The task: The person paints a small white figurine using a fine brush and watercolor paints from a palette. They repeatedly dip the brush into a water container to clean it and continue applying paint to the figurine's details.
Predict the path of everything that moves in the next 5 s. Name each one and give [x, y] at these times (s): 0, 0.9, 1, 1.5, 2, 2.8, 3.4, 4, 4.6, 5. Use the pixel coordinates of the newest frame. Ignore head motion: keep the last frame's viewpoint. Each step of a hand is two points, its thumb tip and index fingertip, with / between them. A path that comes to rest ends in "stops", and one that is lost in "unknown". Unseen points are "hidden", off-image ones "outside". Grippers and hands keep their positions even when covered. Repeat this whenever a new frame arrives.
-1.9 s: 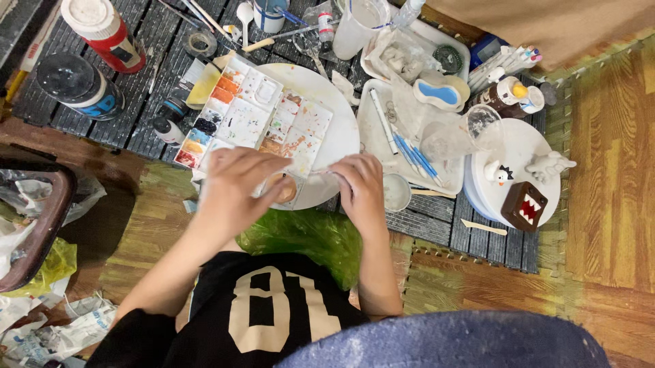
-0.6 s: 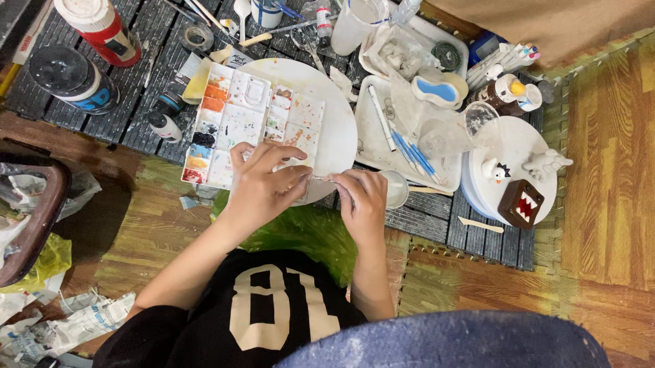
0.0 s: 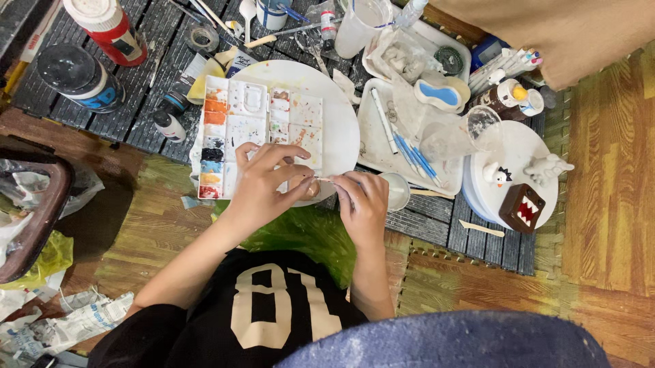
white paint palette: [260, 140] [266, 155] [266, 155] [268, 161] [268, 161] [268, 161] [268, 161] [268, 161] [268, 161] [251, 172]
large white turntable: [287, 133] [284, 135] [284, 135] [282, 145] [282, 145] [282, 145] [282, 145] [282, 145] [282, 145] [269, 151]
flesh-colored clay face: [308, 188] [319, 181] [319, 181] [322, 183] [322, 183] [322, 183] [322, 183] [322, 183] [318, 186] [314, 188]
fine blue paintbrush: [327, 179] [338, 179] [338, 179] [318, 191] [223, 212] hidden hidden hidden [215, 164] [286, 186]
left hand: [308, 186]/[309, 177] [255, 154]/[251, 152] [251, 153]/[246, 152] [197, 160]/[196, 140] [186, 188]/[182, 181] [175, 189]/[182, 184] [193, 188]/[193, 176] [186, 195]/[181, 190] [181, 197]/[167, 180] [247, 189]/[242, 173]
right hand: [336, 185]/[336, 178] [342, 182]/[342, 174] [343, 183]/[343, 175] [321, 190]/[319, 183] [232, 219]/[226, 206] [187, 184]/[186, 182] [187, 187]/[187, 185] [199, 189]/[197, 185] [233, 163]/[223, 151] [299, 188]/[296, 178]

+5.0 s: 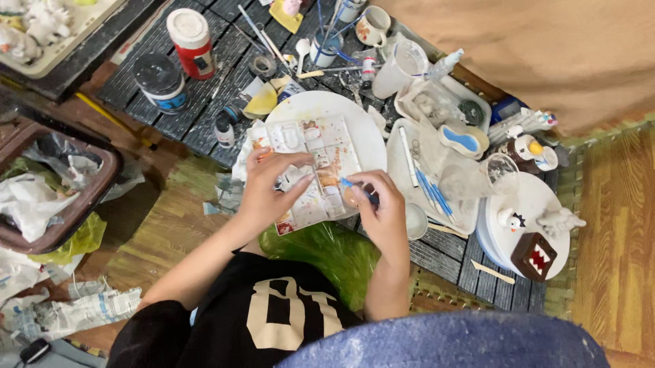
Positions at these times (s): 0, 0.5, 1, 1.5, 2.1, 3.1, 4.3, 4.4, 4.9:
white paint palette: [305, 172] [305, 168] [309, 165] [304, 131] [323, 139] stops
large white turntable: [321, 156] [323, 153] [331, 149] [332, 148] [324, 166] stops
flesh-colored clay face: [353, 196] [354, 193] [359, 191] [296, 181] [277, 136] stops
fine blue paintbrush: [347, 183] [392, 197] [390, 181] [391, 191] [385, 195] [342, 189] stops
small water cup: [413, 221] [413, 221] [413, 221] [413, 221] [413, 221] [413, 221] [406, 239] [402, 240] [425, 260]
left hand: [311, 182]/[311, 167] [311, 171]/[306, 172] [258, 159]/[265, 159] [261, 166]/[268, 161] [303, 198]/[302, 193] [320, 200]/[322, 196] [408, 214]/[417, 198] [409, 212]/[419, 197] [409, 218]/[417, 206]
right hand: [355, 188]/[355, 178] [398, 204]/[400, 199] [387, 189]/[393, 183] [389, 198]/[389, 193] [385, 203]/[387, 189] [390, 209]/[398, 203] [388, 258]/[432, 228] [383, 256]/[427, 227] [406, 267]/[451, 252]

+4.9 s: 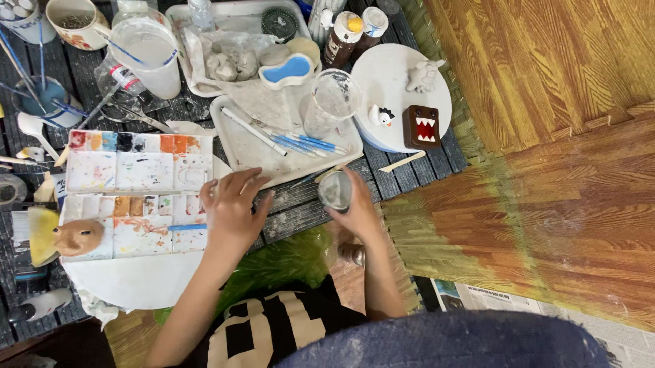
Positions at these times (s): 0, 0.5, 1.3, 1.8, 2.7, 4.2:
crumpled white tissue: [190, 129] [190, 129] [203, 117] [205, 167] [217, 161] outside
left hand: [269, 195]/[264, 179] [195, 206]/[191, 205] [159, 211]/[151, 200] [207, 177]/[208, 158] [228, 183]/[223, 159] [69, 308]/[18, 313]
right hand: [325, 212]/[346, 168] [256, 170]/[253, 160] [223, 123]/[227, 118] [227, 152]/[214, 139] [242, 112]/[213, 95] outside

